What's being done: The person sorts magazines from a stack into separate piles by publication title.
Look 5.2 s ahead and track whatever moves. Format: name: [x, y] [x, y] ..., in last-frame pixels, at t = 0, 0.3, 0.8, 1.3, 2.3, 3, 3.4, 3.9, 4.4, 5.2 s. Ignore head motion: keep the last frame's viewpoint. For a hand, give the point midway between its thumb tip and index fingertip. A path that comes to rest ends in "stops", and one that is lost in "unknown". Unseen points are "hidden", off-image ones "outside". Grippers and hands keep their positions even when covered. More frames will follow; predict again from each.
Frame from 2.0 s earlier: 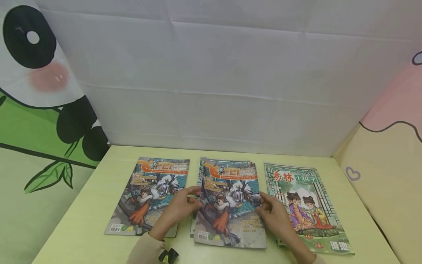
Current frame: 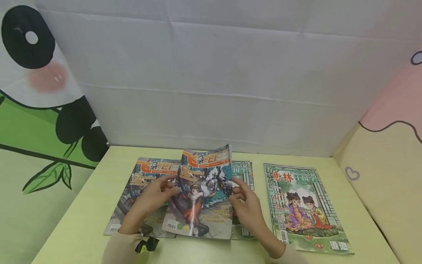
gray magazine with orange title: [201, 192] [189, 190] [168, 189] [156, 192] stops
left hand: [173, 181] [160, 181] [139, 180] [127, 182] [122, 189] [121, 191] [122, 189] [124, 179] [143, 171] [172, 173]
right hand: [225, 187] [212, 184] [191, 183] [180, 186] [180, 190] [177, 191] [178, 191] [181, 186] [204, 177] [243, 179]

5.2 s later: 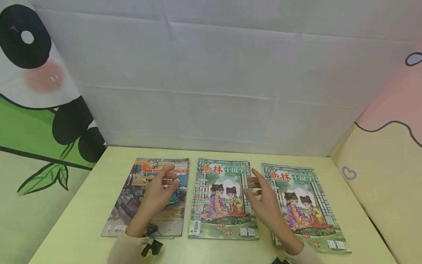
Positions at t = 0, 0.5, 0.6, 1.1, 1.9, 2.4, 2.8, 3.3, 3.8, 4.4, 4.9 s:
green magazine with two cartoon girls: [224, 198] [224, 198] [224, 198] [224, 198] [225, 199] [226, 200] [226, 199] [227, 200] [232, 197] [258, 201] [285, 209]
left hand: [171, 173] [179, 178] [181, 180] [189, 187] [194, 192] [194, 191] [192, 193] [192, 196] [197, 193] [222, 195] [247, 204]
right hand: [241, 179] [245, 181] [245, 182] [245, 189] [245, 195] [245, 196] [247, 194] [247, 194] [254, 192] [280, 196] [309, 204]

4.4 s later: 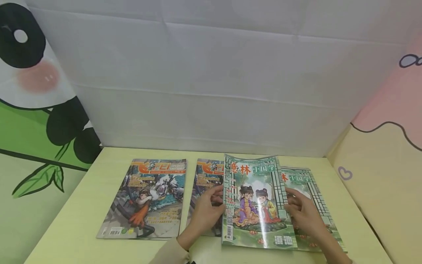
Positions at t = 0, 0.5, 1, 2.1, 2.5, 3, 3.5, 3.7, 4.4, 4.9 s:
green magazine with two cartoon girls: [255, 201] [282, 209] [300, 207] stops
left hand: [219, 196] [244, 205] [260, 202] [265, 205] [264, 206] [251, 199] [231, 193] [224, 190] [204, 179] [191, 178]
right hand: [277, 196] [305, 204] [319, 202] [321, 206] [319, 205] [312, 194] [284, 193] [275, 193] [250, 197] [246, 196]

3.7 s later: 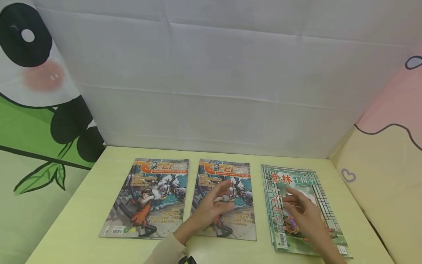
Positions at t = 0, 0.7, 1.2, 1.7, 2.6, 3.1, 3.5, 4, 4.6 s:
left hand: [226, 190] [206, 179] [193, 178] [193, 182] [193, 186] [190, 191] [191, 193] [188, 190] unknown
right hand: [277, 194] [252, 198] [248, 196] [248, 198] [245, 197] [249, 196] [246, 198] [243, 195] unknown

